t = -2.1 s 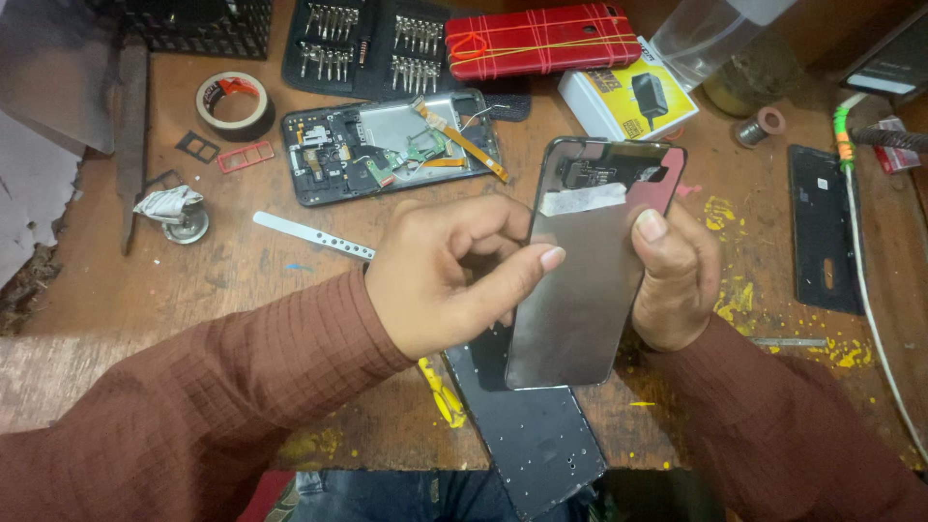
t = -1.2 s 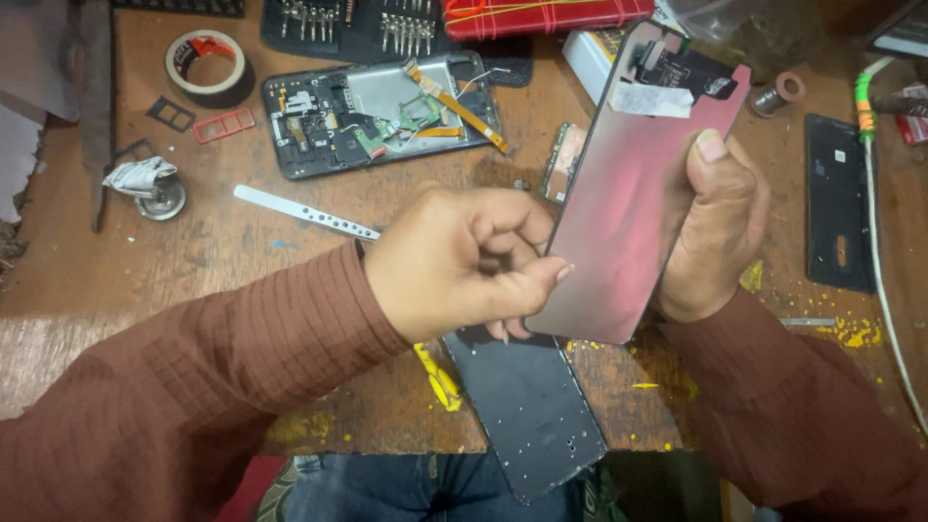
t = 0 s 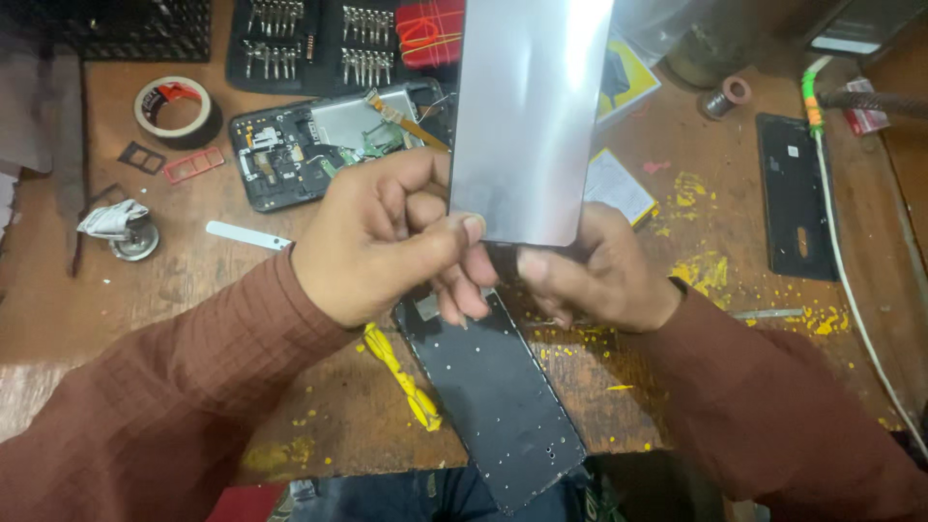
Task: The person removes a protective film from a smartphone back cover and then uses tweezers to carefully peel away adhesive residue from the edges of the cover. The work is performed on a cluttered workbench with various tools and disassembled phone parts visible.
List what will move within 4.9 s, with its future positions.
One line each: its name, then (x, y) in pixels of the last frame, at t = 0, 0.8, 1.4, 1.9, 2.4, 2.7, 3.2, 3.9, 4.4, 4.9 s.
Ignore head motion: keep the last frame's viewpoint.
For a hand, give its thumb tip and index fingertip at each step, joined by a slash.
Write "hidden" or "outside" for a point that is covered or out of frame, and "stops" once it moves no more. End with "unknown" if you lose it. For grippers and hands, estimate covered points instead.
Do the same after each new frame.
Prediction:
silver reflective phone panel: (528, 94) (523, 110) (529, 175) (509, 213) (517, 259) (518, 256) (521, 252) (529, 249) stops
left hand: (466, 224)/(485, 210) (487, 252)/(494, 240) (502, 276)/(520, 263) (490, 235)/(518, 182) (494, 278)/(527, 251) (494, 272)/(524, 252) (497, 279)/(516, 252) (502, 285)/(495, 254) (487, 254)/(473, 262) (491, 256)/(469, 256)
right hand: (531, 256)/(512, 263) (556, 220)/(538, 268) (557, 243)/(570, 285) (545, 258)/(559, 292) (591, 214)/(564, 214) (601, 215)/(562, 199) (608, 215)/(565, 184) (614, 208)/(606, 223) (629, 190)/(571, 181) (630, 188)/(569, 186)

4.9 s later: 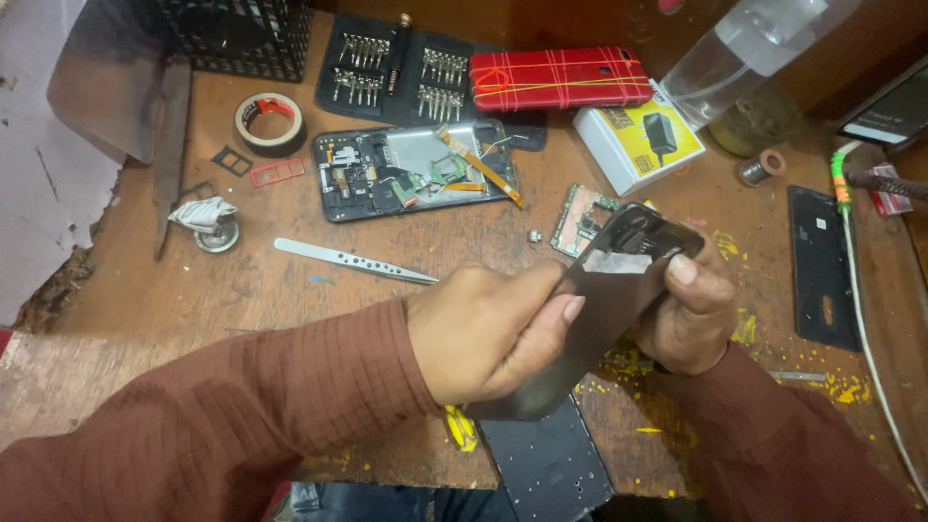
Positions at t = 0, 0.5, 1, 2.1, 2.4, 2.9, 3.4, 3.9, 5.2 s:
silver reflective phone panel: (597, 307) (600, 298) (602, 303) (620, 282) (661, 231) (659, 229) (607, 193) (593, 194) (345, 263)
left hand: (571, 313)/(548, 310) (575, 310)/(555, 295) (571, 316)/(560, 300) (568, 312)/(534, 311) (569, 311)/(590, 320) (572, 315)/(600, 310) (549, 278)/(578, 265) (539, 273)/(574, 256) (309, 360)/(303, 348)
right hand: (688, 261)/(628, 252) (676, 264)/(634, 237) (629, 314)/(600, 287) (650, 266)/(612, 250) (705, 194)/(643, 182) (699, 190)/(649, 182) (629, 301)/(602, 319) (627, 300)/(638, 341) (529, 379)/(515, 305)

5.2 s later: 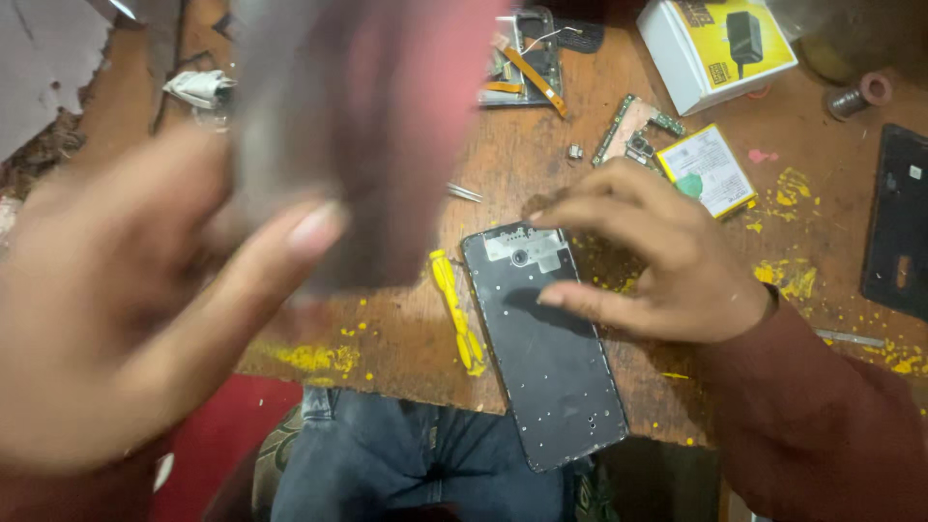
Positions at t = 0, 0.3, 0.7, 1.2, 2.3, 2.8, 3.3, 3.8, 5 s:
silver reflective phone panel: (355, 109) (261, 275) (244, 252) (230, 180) stops
black phone cover with white dots: (544, 345) (552, 347) (554, 342) (533, 323) (550, 295) (552, 301) (547, 301) (559, 303) (550, 300)
metal tweezers: (461, 191) (461, 191) (461, 191) (461, 191) (489, 160) (503, 194) (412, 197) (486, 247) (517, 262)
left hand: (299, 229)/(296, 220) (212, 386)/(234, 364) (209, 351)/(136, 272) (304, 363)/(358, 241) (424, 152)/(443, 126) (440, 205)/(506, 156) (450, 224)/(461, 230) (545, 251)/(529, 239) (558, 266)/(540, 243)
right hand: (551, 306)/(550, 221) (540, 341)/(527, 213) (552, 339)/(556, 214) (576, 311)/(598, 198) (598, 342)/(635, 258) (588, 308)/(606, 300) (587, 311)/(631, 333) (588, 318)/(631, 329) (575, 355)/(600, 282)

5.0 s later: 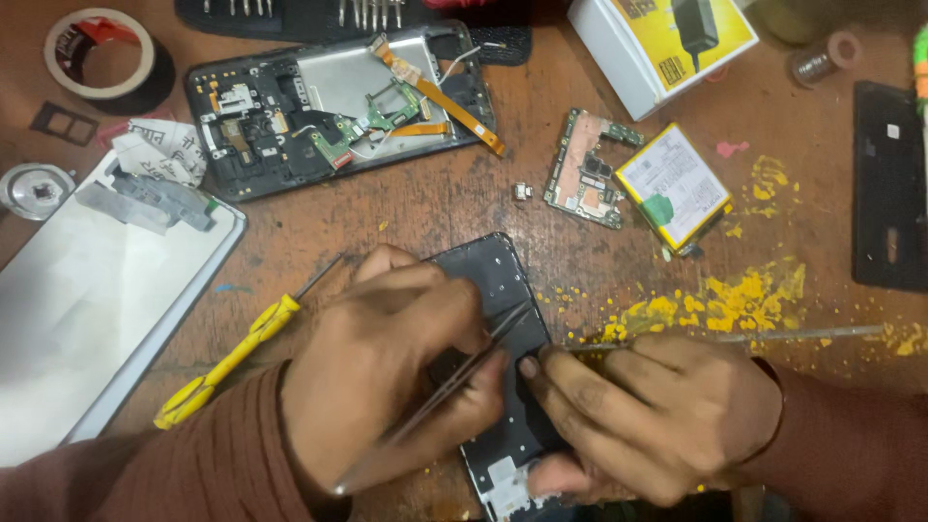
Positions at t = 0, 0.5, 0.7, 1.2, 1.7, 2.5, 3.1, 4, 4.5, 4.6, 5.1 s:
metal tweezers: (438, 394) (431, 406) (429, 407) (424, 405) (417, 390) (433, 402) (450, 412) (451, 411) (444, 428) (442, 435) (452, 409)
left hand: (492, 373)/(463, 361) (494, 381)/(470, 358) (498, 378)/(471, 360) (486, 382)/(467, 366) (486, 362)/(468, 346) (491, 384)/(468, 358) (487, 416)/(481, 379) (496, 392)/(481, 361) (487, 415)/(481, 377) (485, 415)/(489, 369) (484, 407)/(480, 372)
right hand: (534, 454)/(548, 364) (544, 469)/(550, 371) (537, 463)/(548, 371) (549, 466)/(549, 381) (544, 475)/(553, 378) (552, 485)/(549, 389) (548, 482)/(552, 388) (549, 480)/(548, 382) stops

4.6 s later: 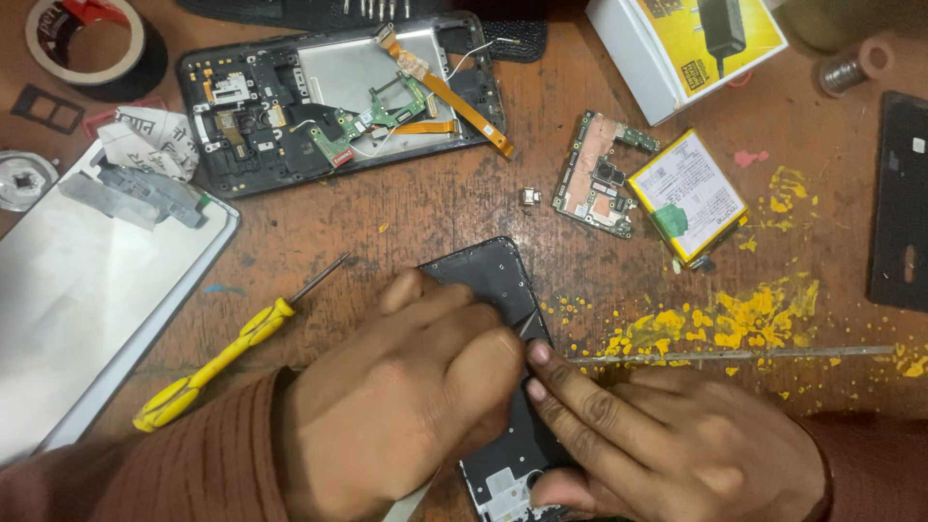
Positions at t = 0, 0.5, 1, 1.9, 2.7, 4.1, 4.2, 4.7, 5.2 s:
metal tweezers: (447, 449) (459, 423) (449, 419) (445, 407) (440, 402) (441, 398) (440, 395) (442, 391) (437, 399)
left hand: (491, 429)/(498, 382) (491, 420)/(490, 387) (494, 398)/(491, 376) (494, 374)/(481, 344) (498, 367)/(481, 350) (499, 350)/(479, 334) (498, 351)/(482, 334) (497, 345)/(480, 323) (494, 355)/(481, 340)

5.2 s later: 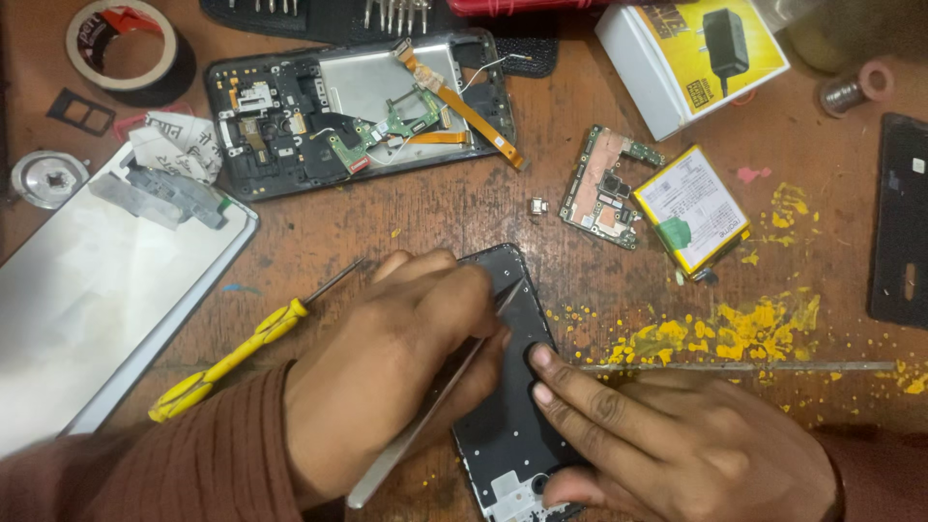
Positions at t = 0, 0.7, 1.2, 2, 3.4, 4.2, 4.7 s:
metal tweezers: (439, 393) (443, 383) (437, 406) (443, 396) (434, 412) (435, 415) (448, 413)
left hand: (495, 353)/(483, 337) (494, 341)/(483, 322) (491, 371)/(482, 345) (497, 365)/(481, 341) (503, 386)/(483, 370) (504, 392)/(479, 373) (499, 385)/(493, 366)

